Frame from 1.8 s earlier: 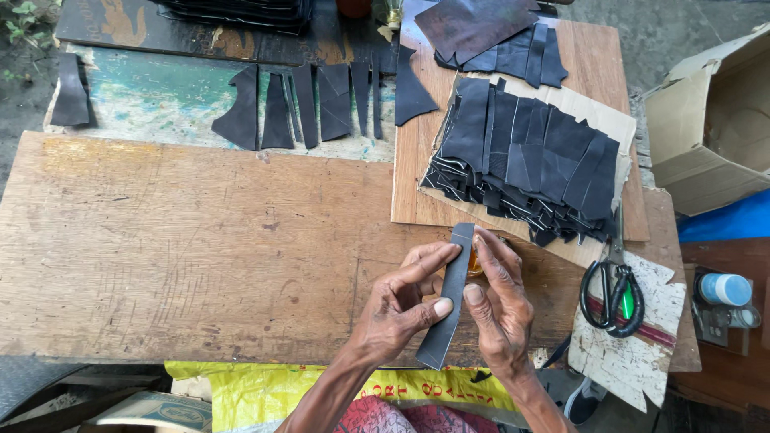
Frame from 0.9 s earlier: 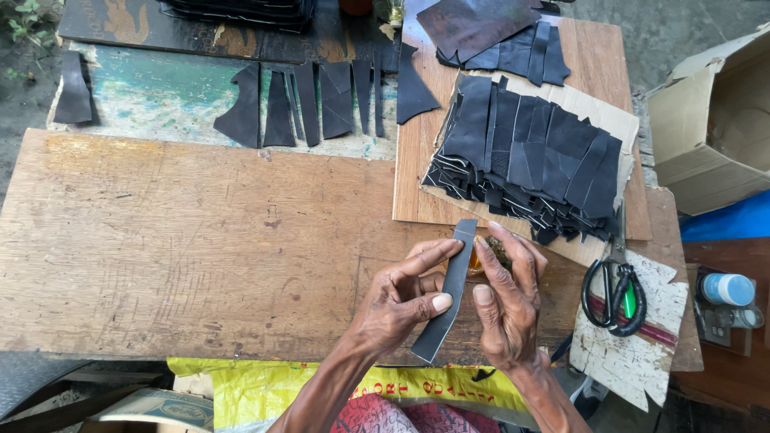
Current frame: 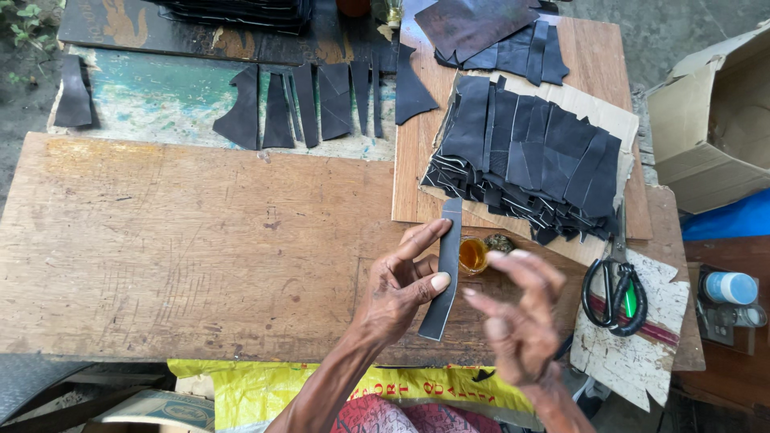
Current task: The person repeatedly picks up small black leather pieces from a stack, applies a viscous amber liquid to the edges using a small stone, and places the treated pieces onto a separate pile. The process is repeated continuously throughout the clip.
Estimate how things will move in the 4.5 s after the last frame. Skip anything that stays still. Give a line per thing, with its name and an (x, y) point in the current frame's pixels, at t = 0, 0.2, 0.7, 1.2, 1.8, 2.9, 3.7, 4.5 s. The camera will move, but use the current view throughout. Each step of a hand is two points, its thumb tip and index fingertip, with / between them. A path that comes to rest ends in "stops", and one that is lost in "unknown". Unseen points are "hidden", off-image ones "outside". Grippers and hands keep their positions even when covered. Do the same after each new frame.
narrow black leather strip: (445, 271) (445, 268) (440, 260) (456, 262) (446, 251) (436, 244) (431, 239) (459, 299)
left hand: (452, 283)/(449, 223) (449, 283)/(446, 227) (448, 295)/(440, 223) (462, 309)/(455, 226) (455, 296)/(444, 215) (457, 292)/(433, 205) (449, 282)/(421, 202) (436, 346)/(465, 257)
right hand: (491, 308)/(473, 286) (486, 285)/(472, 267) (512, 272)/(488, 270) (476, 282)/(476, 241) (471, 299)/(463, 269) (469, 315)/(468, 269) (462, 319)/(462, 285) (499, 254)/(485, 228)

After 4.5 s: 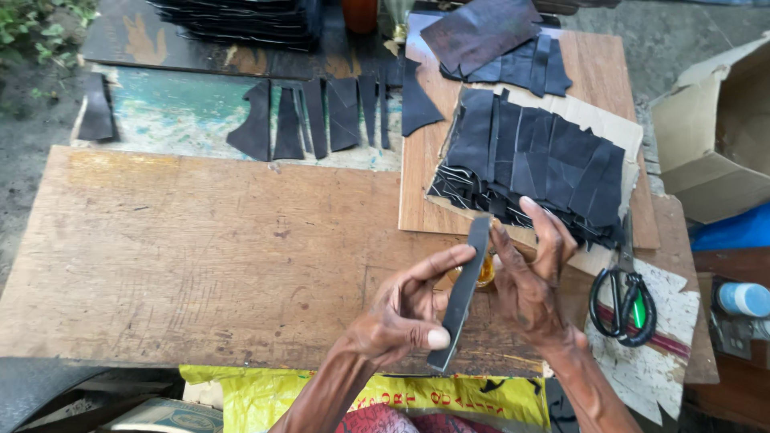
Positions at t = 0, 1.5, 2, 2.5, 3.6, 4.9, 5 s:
narrow black leather strip: (463, 292) (131, 73) (110, 71) (120, 73) (116, 82) stops
wide black leather piece: (533, 153) hidden hidden hidden (510, 139) (432, 172) (419, 209)
left hand: (442, 343)/(471, 256) (141, 112)/(138, 105) (132, 102)/(121, 92) (122, 115)/(124, 115) (513, 137)/(524, 86) (444, 172)/(437, 119) (426, 211)/(418, 164)

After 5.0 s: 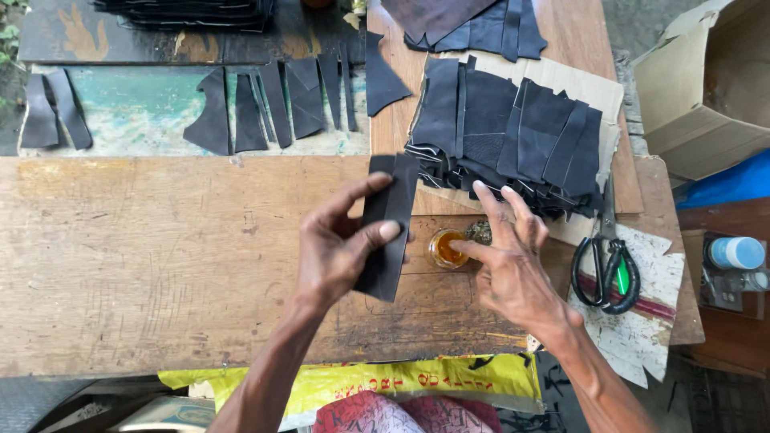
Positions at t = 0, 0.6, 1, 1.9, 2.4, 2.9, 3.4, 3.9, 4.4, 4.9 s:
wide black leather piece: (387, 227) (372, 263) (388, 280) (432, 297) (428, 291) (427, 284) (425, 274) (417, 268) (411, 266) (412, 252)
left hand: (396, 228)/(385, 178) (374, 269)/(372, 228) (392, 287)/(389, 241) (437, 323)/(435, 242) (433, 317)/(432, 238) (434, 310)/(430, 234) (433, 299)/(422, 224) (425, 293)/(412, 220) (420, 291)/(414, 231) (428, 300)/(408, 215)
right hand: (489, 273)/(453, 249) (489, 281)/(458, 267) (475, 282)/(459, 267) (472, 280)/(476, 229) (463, 290)/(457, 244) (463, 302)/(453, 257) (456, 315)/(449, 270) (466, 285)/(468, 276) (475, 282)/(456, 268) (474, 295)/(468, 272)

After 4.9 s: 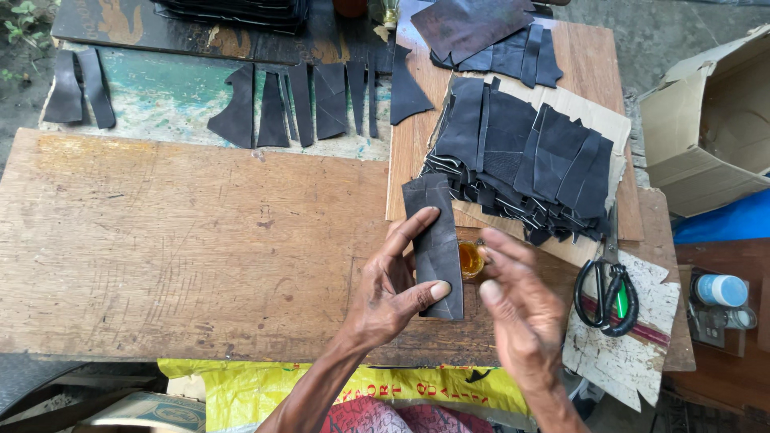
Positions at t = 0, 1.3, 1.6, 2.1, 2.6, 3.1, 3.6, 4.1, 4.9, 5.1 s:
wide black leather piece: (436, 247) (422, 233) (431, 241) (409, 260) (400, 245) (402, 272) (415, 276) (451, 293) (440, 282) (441, 281)
left hand: (450, 292)/(432, 212) (446, 276)/(416, 197) (452, 291)/(429, 205) (413, 317)/(410, 229) (388, 280)/(376, 216) (396, 262)/(352, 202) (417, 263)/(416, 238) (459, 310)/(461, 245) (449, 295)/(450, 234) (447, 296)/(450, 234)
right hand: (489, 293)/(486, 270) (465, 319)/(464, 298) (482, 322)/(460, 274) (504, 278)/(486, 261) (491, 289)/(471, 269) (482, 298)/(480, 275) (488, 314)/(466, 305) (486, 272)/(498, 231) (470, 285)/(464, 279) (484, 282)/(481, 264)

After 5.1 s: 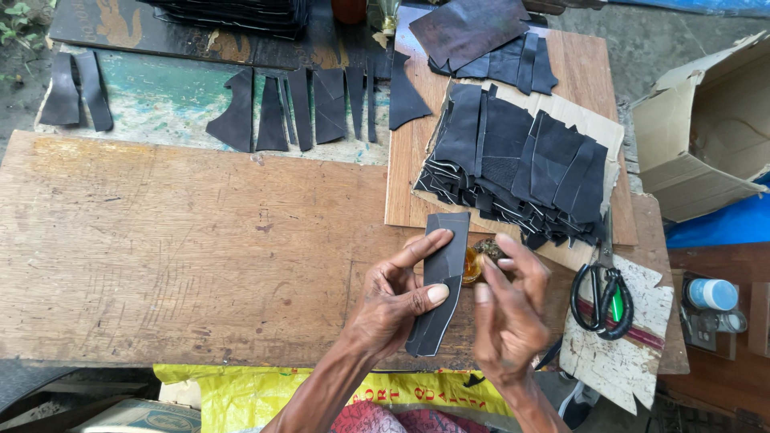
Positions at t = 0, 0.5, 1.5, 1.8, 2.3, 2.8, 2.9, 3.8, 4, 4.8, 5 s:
wide black leather piece: (440, 284) (446, 293) (440, 281) (443, 288) (447, 291) (446, 296) (447, 294) (412, 267) (411, 271) (418, 268) (432, 264)
left hand: (446, 299)/(449, 237) (448, 308)/(457, 246) (444, 295)/(447, 233) (441, 302)/(451, 243) (443, 306)/(453, 247) (444, 309)/(457, 250) (445, 310)/(458, 251) (425, 282)/(416, 236) (423, 284)/(416, 238) (431, 297)/(426, 237) (444, 307)/(436, 232)
right hand: (483, 285)/(480, 267) (487, 267)/(487, 234) (495, 295)/(474, 291) (499, 257)/(493, 229) (509, 265)/(510, 228) (507, 259)/(509, 216) (509, 260)/(505, 227) (499, 298)/(466, 260) (488, 297)/(462, 264) (501, 289)/(475, 286) (478, 300)/(478, 275)

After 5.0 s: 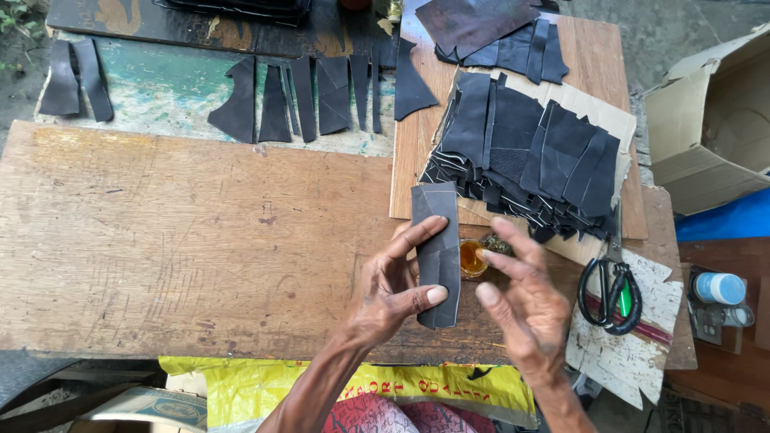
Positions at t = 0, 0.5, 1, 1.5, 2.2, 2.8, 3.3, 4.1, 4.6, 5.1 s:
wide black leather piece: (437, 255) (446, 255) (443, 250) (436, 244) (434, 241) (426, 237) (407, 257) (83, 5) (111, 48) (127, 49)
left hand: (449, 299)/(441, 223) (461, 302)/(455, 224) (460, 299)/(449, 219) (460, 303)/(441, 210) (459, 298)/(436, 207) (453, 290)/(426, 204) (367, 245)/(343, 207) (100, 35)/(69, 51) (132, 77)/(97, 90) (137, 71)/(98, 89)
right hand: (484, 291)/(484, 266) (477, 290)/(477, 253) (477, 296)/(473, 259) (464, 313)/(469, 274) (454, 313)/(469, 290) (455, 324)/(465, 292) (452, 292)/(497, 229) unknown

